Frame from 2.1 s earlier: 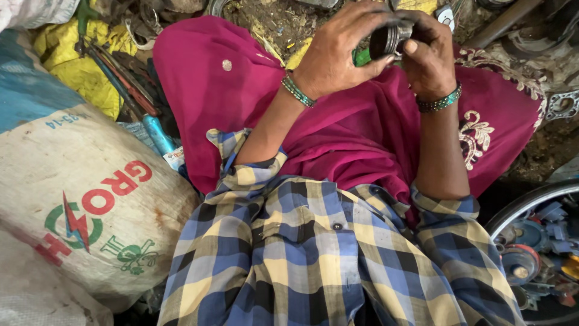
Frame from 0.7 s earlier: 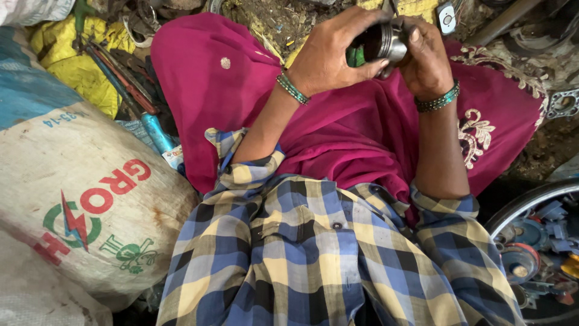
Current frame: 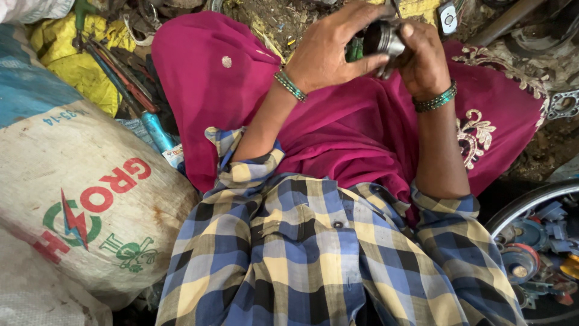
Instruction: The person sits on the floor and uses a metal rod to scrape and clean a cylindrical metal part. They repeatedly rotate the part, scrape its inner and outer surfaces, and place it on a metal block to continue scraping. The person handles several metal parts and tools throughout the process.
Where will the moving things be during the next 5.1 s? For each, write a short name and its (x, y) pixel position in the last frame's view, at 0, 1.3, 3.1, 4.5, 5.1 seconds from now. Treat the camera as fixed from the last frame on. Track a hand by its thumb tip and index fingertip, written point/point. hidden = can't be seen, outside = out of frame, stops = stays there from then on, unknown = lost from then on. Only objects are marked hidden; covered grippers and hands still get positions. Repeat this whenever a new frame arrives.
cylindrical metal piston: (384, 40) (371, 55) (296, 39) (305, 31) (302, 30)
long metal rod tool with dark handle: (397, 8) (397, 8) (361, 45) (336, 76) (343, 79)
left hand: (385, 59)/(386, 10) (368, 77)/(369, 32) (300, 45)/(292, 30) (307, 43)/(297, 21) (306, 43)/(298, 21)
right hand: (411, 28)/(387, 32) (397, 36)/(381, 45) (363, 45)/(354, 25) (355, 97)/(349, 78) (361, 98)/(357, 84)

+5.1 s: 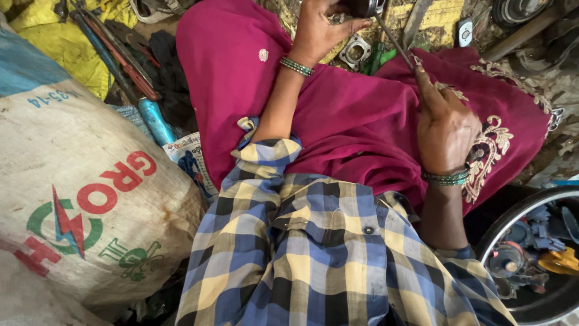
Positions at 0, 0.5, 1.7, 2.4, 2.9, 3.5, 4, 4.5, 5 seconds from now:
long metal rod tool with dark handle: (413, 67) (419, 69) (424, 67) (421, 70) (430, 69) (427, 65) stops
left hand: (369, 22)/outside (367, 22)/outside (372, 31)/outside (368, 34)/outside (361, 18)/outside (368, 26)/outside (368, 22)/outside stops
right hand: (426, 89)/(424, 74) (429, 86)/(432, 73) (438, 87)/(435, 73) (440, 96)/(431, 77) (445, 88)/(437, 76) (446, 86)/(439, 71) (444, 90)/(437, 74) (442, 90)/(438, 73) (436, 89)/(434, 71)

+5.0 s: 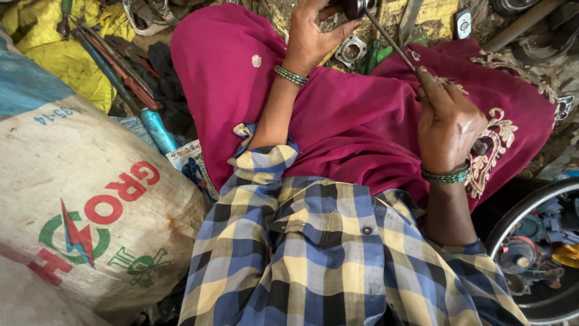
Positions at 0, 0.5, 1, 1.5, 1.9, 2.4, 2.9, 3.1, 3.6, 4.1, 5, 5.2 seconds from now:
cylindrical metal piston: (358, 8) (360, 9) (368, 17) (361, 9) (359, 9) (365, 12) (367, 12) (366, 12) (366, 13) (364, 13) (358, 12) (358, 12)
long metal rod tool with dark handle: (414, 70) (414, 63) (419, 58) (419, 65) (413, 71) (417, 67) (417, 74) (417, 76) (416, 73) (415, 74) (411, 76) (411, 76)
left hand: (357, 22)/outside (358, 26)/outside (366, 35)/outside (360, 26)/outside (361, 26)/outside (365, 30)/outside (359, 30)/outside (358, 30)/outside (358, 31)/outside (356, 30)/outside (363, 28)/outside (364, 29)/outside

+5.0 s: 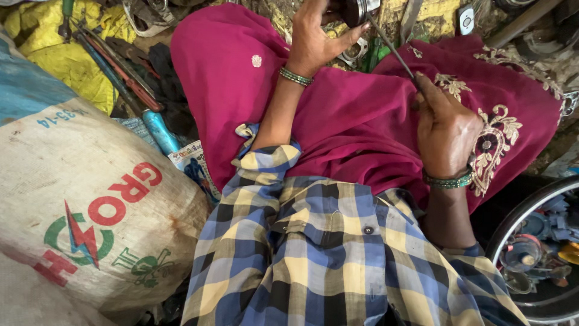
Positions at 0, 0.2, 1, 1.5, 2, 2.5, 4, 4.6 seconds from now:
cylindrical metal piston: (358, 11) (358, 11) (358, 15) (357, 12) (357, 9) (356, 10) (394, 43) (459, 67)
long metal rod tool with dark handle: (412, 76) (412, 76) (419, 65) (418, 69) (398, 88) (433, 63) (428, 34) (428, 34)
left hand: (363, 27)/outside (364, 28)/outside (368, 35)/outside (363, 33)/outside (360, 27)/outside (359, 26)/(345, 5) (395, 33)/(384, 23) (446, 93)/(480, 45)
right hand: (423, 94)/(422, 79) (423, 95)/(421, 78) (441, 80)/(433, 68) (441, 81)/(432, 69) (421, 93)/(411, 83) (453, 72)/(443, 64) (391, 65)/(412, 14) (458, 94)/(462, 40)

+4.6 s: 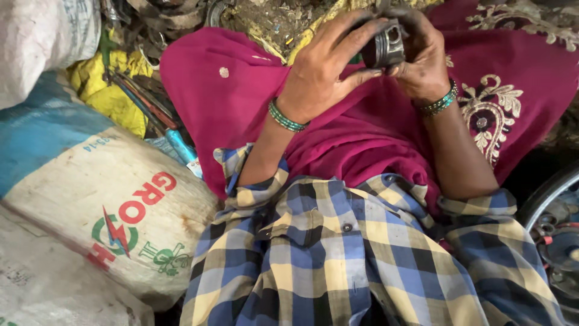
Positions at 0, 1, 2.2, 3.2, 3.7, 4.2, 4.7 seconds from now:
cylindrical metal piston: (384, 46) (369, 55) (359, 57) (365, 37) (359, 41) (359, 36) (357, 34)
left hand: (377, 76)/(381, 21) (369, 75)/(364, 36) (354, 69)/(352, 43) (331, 49)/(338, 27) (333, 41)/(336, 31) (330, 35)/(328, 21) (326, 36)/(325, 27)
right hand: (392, 74)/(391, 16) (391, 65)/(371, 32) (365, 67)/(359, 37) (382, 39)/(370, 17) (387, 25)/(369, 31) (373, 30)/(365, 21) (365, 41)/(369, 17)

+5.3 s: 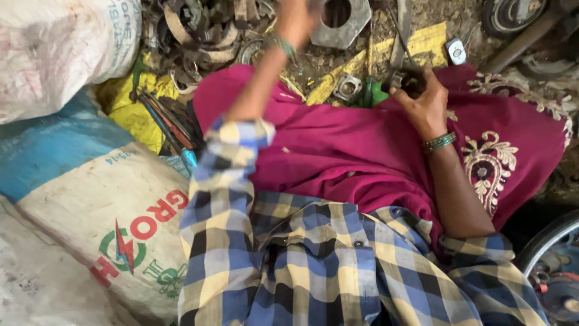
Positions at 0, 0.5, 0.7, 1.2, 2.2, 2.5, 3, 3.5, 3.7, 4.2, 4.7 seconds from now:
cylindrical metal piston: (407, 81) (397, 75) (392, 85) (388, 96) (388, 101) (386, 101) (385, 97) stops
left hand: (322, 26)/(317, 17) (365, 42)/outside (380, 109)/(387, 65) (390, 114)/(390, 82) (384, 118)/(386, 84) (382, 117)/(385, 86) (383, 114)/(387, 75) (381, 112)/(387, 77) (381, 116)/(386, 76) (373, 117)/(388, 75) (371, 116)/(386, 75)
right hand: (394, 88)/(408, 69) (401, 82)/(405, 63) (407, 83)/(398, 71) (410, 90)/(399, 88) (405, 90)/(396, 89) (401, 88)/(393, 88) (403, 89)/(394, 87) (402, 87)/(395, 87) (402, 86)/(392, 85) (383, 98)/(386, 88) (381, 98)/(384, 87)

